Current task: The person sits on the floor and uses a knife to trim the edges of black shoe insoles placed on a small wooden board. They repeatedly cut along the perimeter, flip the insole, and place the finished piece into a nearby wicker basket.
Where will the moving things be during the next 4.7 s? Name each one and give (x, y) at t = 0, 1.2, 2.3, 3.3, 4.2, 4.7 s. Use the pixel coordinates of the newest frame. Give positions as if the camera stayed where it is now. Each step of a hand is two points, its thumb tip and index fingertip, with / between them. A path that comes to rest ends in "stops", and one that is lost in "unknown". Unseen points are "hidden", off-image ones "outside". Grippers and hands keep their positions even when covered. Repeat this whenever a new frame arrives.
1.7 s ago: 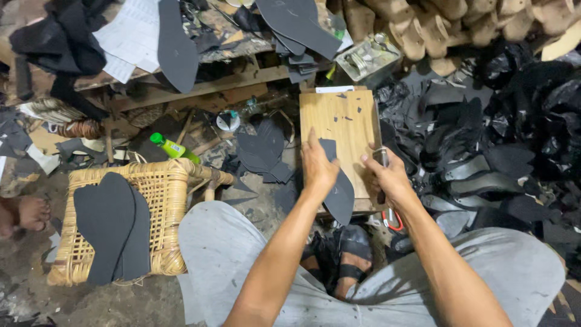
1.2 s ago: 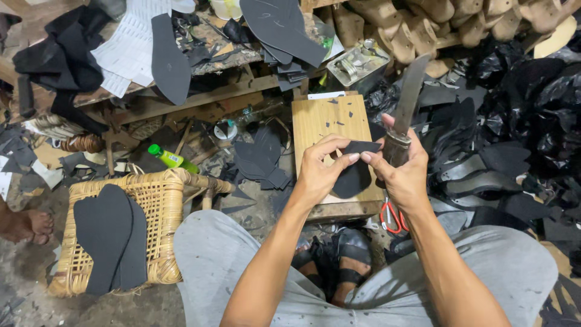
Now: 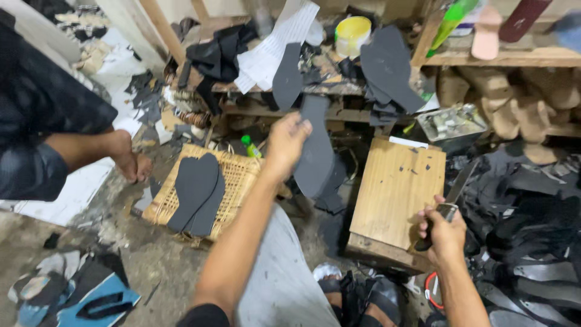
knife with dark handle: (448, 205) (445, 206) (463, 215) (454, 228) (477, 226) (475, 227)
black shoe insole: (314, 150) (393, 82) stops
black shoe insole: (195, 189) (195, 189) (200, 186) (339, 172) (386, 180) (413, 194)
left hand: (310, 124)/(302, 113) (243, 163)/(240, 149) (215, 188)/(192, 172) (331, 166)/(330, 160) (397, 202)/(378, 176) (417, 221)/(406, 190)
right hand: (428, 211)/(438, 197) (423, 211)/(432, 201) (443, 227)/(447, 210) (433, 234)/(443, 220) (452, 228)/(466, 217) (453, 235)/(472, 219)

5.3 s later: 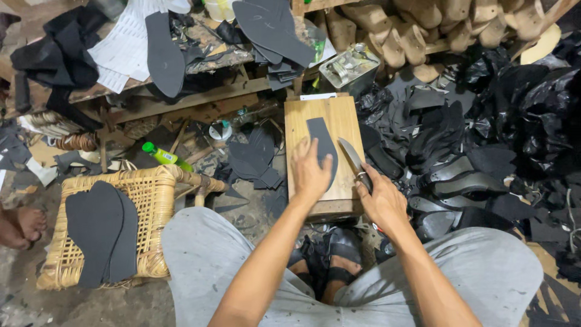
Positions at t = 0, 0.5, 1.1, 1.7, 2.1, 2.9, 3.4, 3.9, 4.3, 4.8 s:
knife with dark handle: (361, 171) (355, 171) (354, 169) (353, 169) (352, 168) (348, 162) (345, 159) (343, 156) (342, 153) (340, 151)
left hand: (328, 158)/(312, 140) (336, 159)/(314, 138) (322, 147)/(307, 132) stops
right hand: (358, 185)/(367, 165) (355, 185)/(358, 169) (354, 183)/(357, 167) (353, 184)/(356, 168) (350, 183)/(354, 167) (345, 179)/(349, 162) (342, 176)/(347, 161) (341, 174)/(346, 158) (338, 171)/(344, 155) (337, 167)/(342, 151)

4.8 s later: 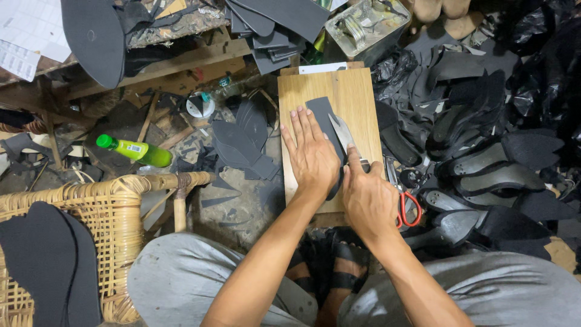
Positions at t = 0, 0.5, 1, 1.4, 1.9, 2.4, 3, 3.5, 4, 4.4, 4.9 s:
knife with dark handle: (350, 147) (347, 144) (345, 140) (345, 137) (342, 133) (339, 128) (337, 123) (331, 94) (363, 125) (388, 136) (466, 149)
black shoe insole: (327, 141) (325, 140) (325, 140) (324, 139) (323, 138) (323, 137) (323, 137) (327, 141) (326, 152) (347, 171) (381, 172)
left hand: (324, 137)/(305, 110) (323, 138)/(304, 110) (323, 138)/(303, 110) (323, 137)/(303, 110) (324, 137)/(303, 110) (324, 138)/(303, 110) (325, 137)/(303, 110) (327, 133)/(303, 106) (329, 133)/(301, 110) (351, 162)/(338, 137) (367, 134)/(370, 130)
right hand: (345, 169)/(352, 147) (343, 166)/(350, 143) (340, 162)/(348, 140) (340, 160)/(347, 137) (338, 155)/(344, 133) (336, 149)/(342, 128) (332, 143)/(338, 123) (335, 101)/(338, 90) (337, 152)/(365, 119) (364, 159)/(389, 134) (420, 167)/(452, 136)

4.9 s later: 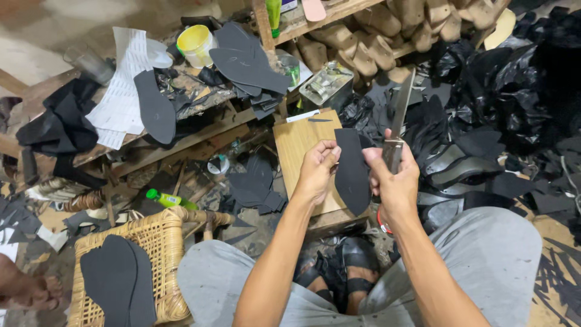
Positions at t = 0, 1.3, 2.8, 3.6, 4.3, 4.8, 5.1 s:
knife with dark handle: (395, 138) (347, 184) (338, 175) (331, 169) (329, 167) (327, 164) (324, 157)
black shoe insole: (352, 172) (323, 178) stops
left hand: (338, 150)/(340, 147) (316, 166)/(299, 154) (318, 169)/(299, 154) (317, 169)/(299, 154) (317, 169)/(299, 155) (318, 171)/(300, 156) (322, 170)/(300, 154)
right hand: (369, 155)/(387, 134) (348, 197)/(350, 182) (338, 191)/(341, 176) (329, 184)/(333, 169) (327, 181)/(331, 166) (324, 179)/(329, 165) (323, 171)/(326, 157)

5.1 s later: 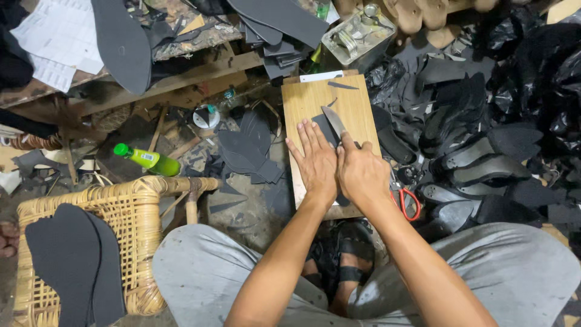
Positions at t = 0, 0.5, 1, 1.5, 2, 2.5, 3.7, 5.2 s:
knife with dark handle: (343, 134) (347, 145) (345, 143) (343, 140) (342, 138) (368, 141) (431, 157) (354, 154)
black shoe insole: (331, 154) (333, 153) (330, 152) (330, 150) (329, 150) (336, 159) (363, 167) (338, 163)
left hand: (334, 146)/(311, 123) (330, 146)/(311, 123) (328, 147)/(310, 123) (328, 146)/(310, 122) (332, 148)/(310, 123) (339, 141)/(311, 111) (359, 119)/(348, 98) (333, 148)/(321, 127)
right hand: (339, 152)/(345, 134) (342, 163)/(350, 145) (340, 160)/(348, 143) (338, 157)/(346, 140) (336, 153)/(344, 138) (363, 150)/(360, 149) (403, 180)/(422, 153) (348, 169)/(358, 154)

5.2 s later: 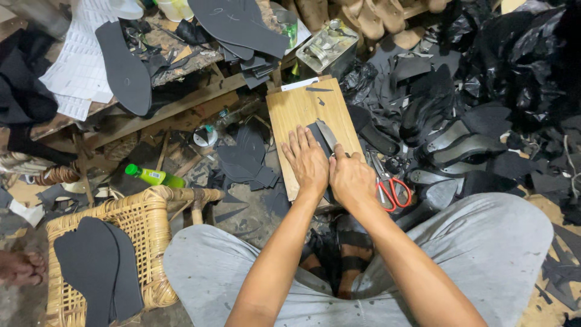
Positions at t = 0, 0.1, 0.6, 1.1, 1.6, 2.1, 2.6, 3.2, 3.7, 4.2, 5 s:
knife with dark handle: (334, 146) (334, 142) (348, 138) (390, 134) (378, 140) (349, 154) (338, 150) (334, 147) (330, 142) (349, 128) (353, 156)
black shoe insole: (325, 159) (325, 157) (329, 166) (344, 139) (336, 158) (331, 161) (329, 160) (325, 160) (322, 152) (329, 152) (324, 147)
left hand: (318, 145)/(305, 129) (319, 145)/(305, 129) (328, 138)/(311, 125) (328, 115)/(326, 93) (332, 111)/(326, 90) (322, 144)/(300, 129) (322, 145)/(300, 130) (321, 145)/(300, 129) (321, 141)/(299, 124) (319, 133)/(298, 116) (358, 203)/(332, 157)
right hand: (331, 159)/(338, 146) (329, 156)/(336, 142) (338, 160)/(357, 137) (354, 165)/(385, 125) (349, 174)/(368, 139) (348, 169)/(355, 150) (337, 162)/(341, 148) (331, 161)/(337, 147) (328, 154)/(335, 143) (350, 126)/(346, 141) (357, 173)/(360, 154)

